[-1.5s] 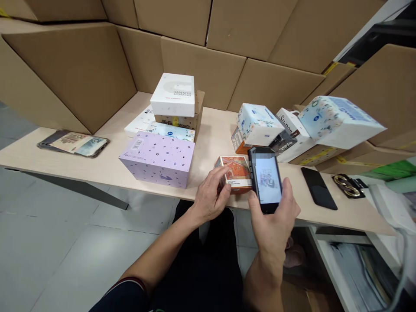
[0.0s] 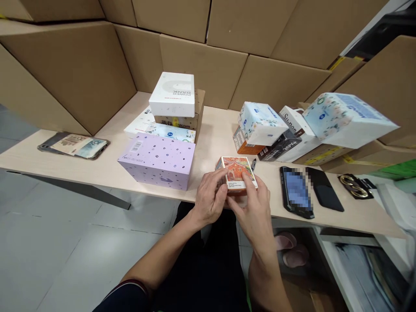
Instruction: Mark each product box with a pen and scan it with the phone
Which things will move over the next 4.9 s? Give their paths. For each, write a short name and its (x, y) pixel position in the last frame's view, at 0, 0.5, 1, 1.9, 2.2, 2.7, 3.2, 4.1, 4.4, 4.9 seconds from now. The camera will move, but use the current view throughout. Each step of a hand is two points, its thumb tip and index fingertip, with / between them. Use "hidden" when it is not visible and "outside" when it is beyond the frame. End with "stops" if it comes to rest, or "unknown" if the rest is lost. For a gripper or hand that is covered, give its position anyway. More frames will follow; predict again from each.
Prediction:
small orange box: (237, 174) (222, 138) (229, 130) stops
white power bank box: (173, 94) (173, 94) (173, 94) (246, 191) (247, 188) (248, 183) (240, 168) (254, 171) (246, 169) (243, 169)
black and silver pen: (254, 164) (254, 164) (254, 164) (254, 164) (254, 164) (267, 170) (284, 178) (302, 183) (288, 182) (282, 184)
left hand: (225, 187)/(230, 171) (222, 188)/(223, 171) (223, 188)/(226, 176) (203, 166)/(207, 158) (210, 169)/(209, 161) (208, 169)/(210, 159) (211, 171)/(205, 152) (220, 176)/(216, 155) (213, 178)/(215, 156) (219, 172)/(215, 159)
right hand: (226, 194)/(241, 172) (213, 149)/(226, 139) (185, 122)/(187, 95) (269, 208)/(275, 202) (263, 181)/(262, 170) (260, 170)/(262, 168) (267, 181)/(265, 171) (285, 183)/(281, 181) (278, 179)/(276, 174) (269, 183)/(270, 176)

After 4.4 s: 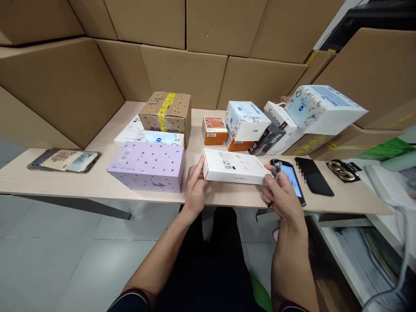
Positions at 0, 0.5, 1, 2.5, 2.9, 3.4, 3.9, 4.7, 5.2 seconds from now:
rugged black scanner phone: (290, 182) (290, 182) (290, 182) (290, 182) (290, 182) (290, 182) (290, 182) (282, 178) (247, 178)
white power bank box: (235, 166) (231, 166) (231, 171) (226, 171) stops
black and silver pen: (276, 174) (270, 177) (267, 176) (250, 162) (249, 162) (259, 167) (256, 185) (255, 179) (255, 179)
left hand: (205, 178)/(205, 156) (210, 172)/(205, 160) (211, 180)/(215, 168) (224, 184)/(227, 177) (224, 184)/(227, 177) (225, 184)/(227, 178) (220, 183)/(222, 177) (222, 185)/(227, 180) (228, 185)/(231, 173)
right hand: (266, 173)/(265, 167) (259, 177)/(260, 170) (257, 182)/(258, 174) (240, 157)/(241, 166) (240, 157)/(241, 166) (253, 156)/(252, 160) (269, 181)/(262, 168) (272, 184)/(296, 174) (239, 190)/(262, 171)

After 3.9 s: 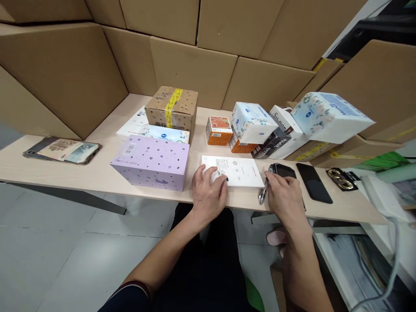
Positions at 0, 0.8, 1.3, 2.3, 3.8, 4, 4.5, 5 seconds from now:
rugged black scanner phone: (286, 182) (286, 183) (255, 182) (247, 181) (290, 188) (288, 186) (293, 190) (293, 190)
left hand: (223, 183)/(226, 178) (225, 186)/(231, 181) (231, 187)/(236, 175) (228, 186)/(233, 170) (225, 189)/(234, 172) (225, 189)/(234, 173) (220, 184)/(225, 168) (214, 184)/(207, 167)
right hand: (271, 185)/(265, 172) (274, 188)/(298, 179) (241, 192)/(267, 175) (235, 194)/(259, 175) (277, 195)/(304, 186) (276, 191)/(298, 182) (234, 184)/(237, 164) (256, 186)/(256, 169)

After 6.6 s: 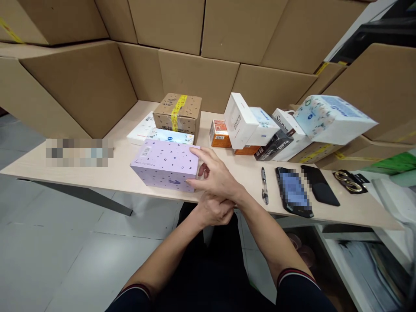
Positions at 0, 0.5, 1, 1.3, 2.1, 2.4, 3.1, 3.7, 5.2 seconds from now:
black and silver pen: (265, 185) (265, 185) (265, 185) (265, 185) (265, 185) (265, 185) (265, 185) (265, 185) (282, 156)
purple patterned box: (166, 166) (225, 173) (226, 177) (228, 179) (230, 176) (237, 175) (236, 180) (241, 185) (245, 183)
left hand: (228, 204)/(233, 205) (201, 191)/(204, 180) (182, 174)/(195, 170) (193, 171)/(200, 164) (200, 184)/(197, 169) (211, 192)/(211, 172) (228, 203)/(234, 196) (238, 217)/(259, 221) (235, 180)/(243, 184)
right hand: (190, 181)/(189, 148) (243, 189)/(255, 154) (242, 206)/(260, 176) (252, 209)/(258, 190) (248, 202)/(258, 185) (253, 201)/(265, 189) (271, 200)/(263, 183) (265, 188)/(266, 183) (263, 150)/(261, 156)

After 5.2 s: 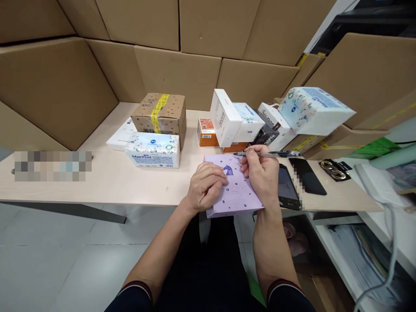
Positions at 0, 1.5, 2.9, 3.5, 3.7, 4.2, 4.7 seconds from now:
rugged black scanner phone: (286, 185) (286, 185) (285, 183) (250, 179) stops
black and silver pen: (265, 154) (254, 166) hidden hidden hidden hidden hidden
left hand: (222, 182)/(230, 186) (219, 182)/(228, 186) (237, 191)/(246, 188) (234, 190)/(235, 164) stops
right hand: (249, 148)/(248, 154) (255, 175)/(249, 164) (270, 199)/(305, 182) (238, 199)/(269, 178) stops

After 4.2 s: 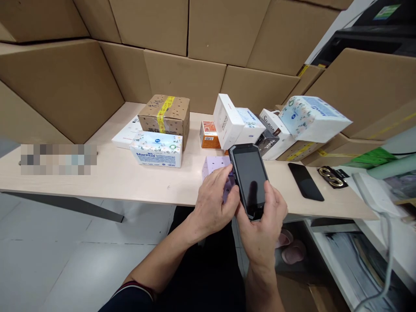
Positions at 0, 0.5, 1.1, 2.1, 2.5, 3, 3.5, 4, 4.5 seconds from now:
rugged black scanner phone: (250, 180) (249, 180) (272, 181) (293, 193) stops
purple patterned box: (221, 172) (221, 172) (221, 172) (221, 172) (228, 185) (218, 183) (211, 170) (178, 169) (162, 158)
floral white and blue tissue pack: (157, 148) (157, 148) (157, 148) (157, 148) (157, 148) (157, 155) (145, 155) (97, 144) (228, 187)
left hand: (235, 188)/(237, 165) (234, 188)/(236, 165) (236, 188)/(236, 166) (229, 185)/(232, 172) (182, 154)/(161, 136) (172, 162)/(159, 146) (167, 165)/(149, 150) (108, 177)/(80, 157) (203, 209)/(216, 198)
right hand: (238, 199)/(267, 180) (237, 199)/(266, 180) (256, 197)/(292, 182) (252, 213)/(278, 190) (206, 208)/(238, 186) (212, 207)/(227, 186) (208, 194)/(221, 173) (188, 190)/(189, 164) (254, 173)/(245, 169)

